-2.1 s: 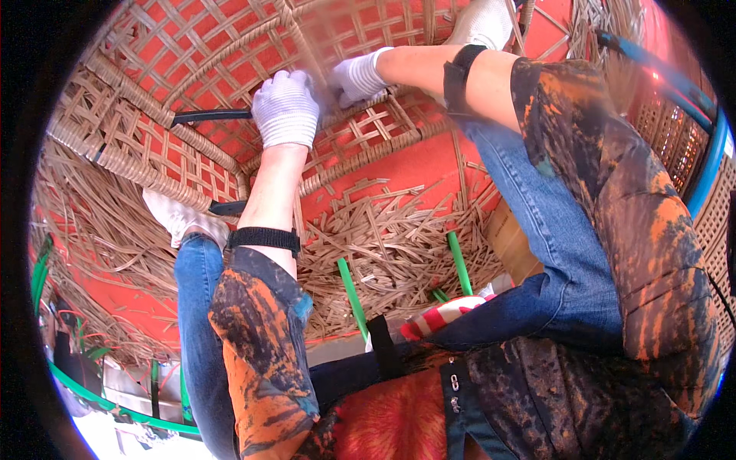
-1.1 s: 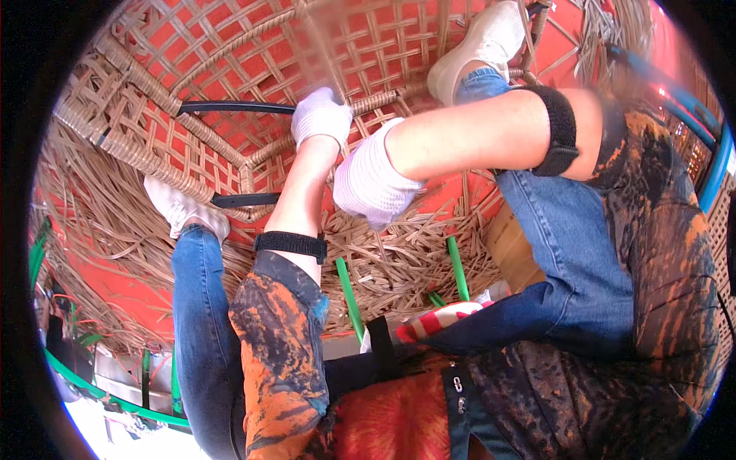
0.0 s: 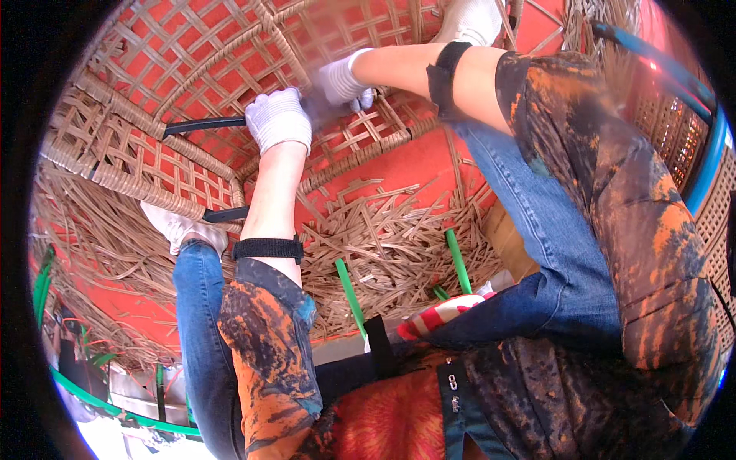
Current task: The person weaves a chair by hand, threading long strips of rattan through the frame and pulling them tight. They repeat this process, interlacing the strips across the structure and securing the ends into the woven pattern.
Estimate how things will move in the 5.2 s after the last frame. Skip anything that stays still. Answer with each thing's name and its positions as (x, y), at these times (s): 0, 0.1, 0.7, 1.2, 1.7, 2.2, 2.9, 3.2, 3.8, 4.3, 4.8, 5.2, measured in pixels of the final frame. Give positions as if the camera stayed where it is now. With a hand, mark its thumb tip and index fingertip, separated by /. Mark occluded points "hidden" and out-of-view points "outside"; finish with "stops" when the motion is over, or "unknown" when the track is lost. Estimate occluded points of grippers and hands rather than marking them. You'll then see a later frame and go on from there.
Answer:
woven rattan chair frame: (239, 80) (232, 85) (213, 106) (200, 117) (198, 108) (185, 123) (149, 172) (114, 313) (196, 185) (208, 164) (151, 291) (200, 168)
long rattan strip: hidden hidden hidden hidden hidden (323, 120) (324, 176) (333, 199) (364, 216) (368, 220) (336, 162) (325, 144)
left hand: (296, 102)/(290, 101) (294, 102)/(290, 103) (301, 96)/(297, 89) (328, 107)/(310, 106) (326, 108)/(312, 114) (334, 118)/(328, 127) (323, 129)/(312, 135) (309, 146)/(303, 143) (355, 171)/(358, 170) (324, 138)/(334, 125) (307, 176)/(308, 175) (338, 161)/(340, 155)
right hand: (336, 103)/(334, 108) (337, 102)/(338, 107) (347, 120)/(341, 112) (377, 125)/(368, 123) (374, 124)/(359, 120) (360, 143)/(354, 138) (326, 122)/(321, 124) (321, 135)/(316, 127) (335, 111)/(335, 104) (346, 129)/(344, 128) (325, 119)/(326, 118) (331, 106)/(335, 99)

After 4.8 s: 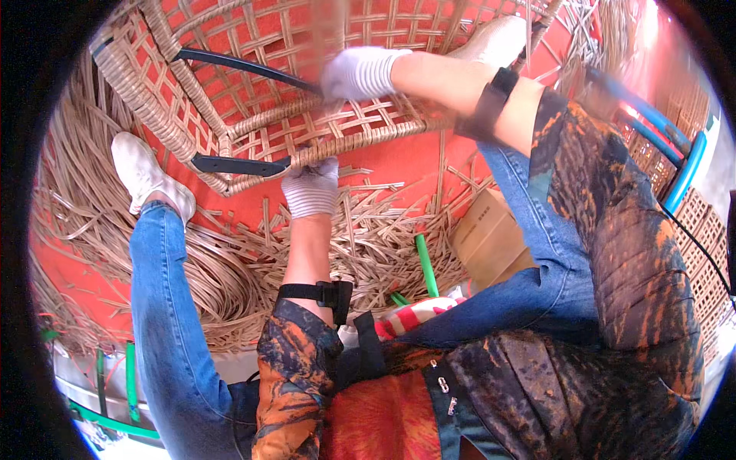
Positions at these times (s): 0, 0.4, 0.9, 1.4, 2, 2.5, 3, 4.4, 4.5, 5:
woven rattan chair frame: (299, 52) (310, 37) (326, 24) outside hidden hidden hidden outside outside outside
long rattan strip: (331, 144) (319, 126) (328, 126) (335, 127) (369, 73) outside (643, 34) (576, 254) (559, 257) (537, 268)
left hand: (296, 154)/(298, 153) (323, 148)/(326, 144) (324, 159)/(327, 162) (311, 157)/(314, 160) (300, 159)/(304, 159) (331, 205)/(328, 210) outside/(548, 15) unknown
right hand: (335, 97)/(333, 97) (343, 85)/(347, 81) (327, 86)/(347, 79) (334, 90)/(349, 85) (358, 47)/(363, 48) outside (635, 108)/(622, 99) (691, 209)/(674, 184) (686, 213)/(668, 179) (672, 220)/(655, 188)

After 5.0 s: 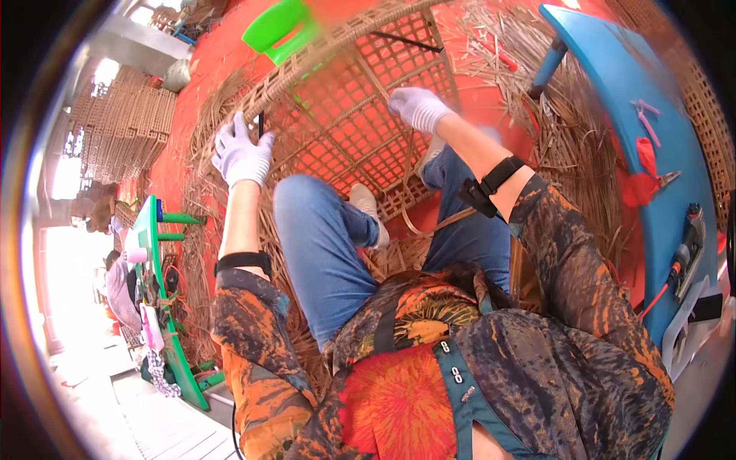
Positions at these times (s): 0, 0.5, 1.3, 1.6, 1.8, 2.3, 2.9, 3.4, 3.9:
woven rattan chair frame: (345, 121) (355, 107) (365, 115) (371, 132) (368, 131) (356, 130) (364, 150) (387, 160) (386, 165)
long rattan strip: (406, 184) (425, 181) (408, 152) (471, 225) (466, 217) (443, 186) (448, 209) (502, 230) (495, 236)
left hand: (268, 135)/(238, 113) (279, 137)/(249, 109) (398, 95)/(400, 103) (418, 119)/(423, 130) (424, 122)/(424, 130) (381, 130)/(388, 134) (363, 114)/(362, 112) (359, 194)/(354, 174) (356, 193)/(361, 174)
right hand: (394, 105)/(396, 110) (397, 115)/(399, 115) (429, 136)/(430, 145) (434, 91)/(431, 85) (427, 88)/(421, 77) (404, 120)/(386, 110) (401, 130)/(396, 127) (473, 147)/(470, 143) (445, 148)/(442, 144)

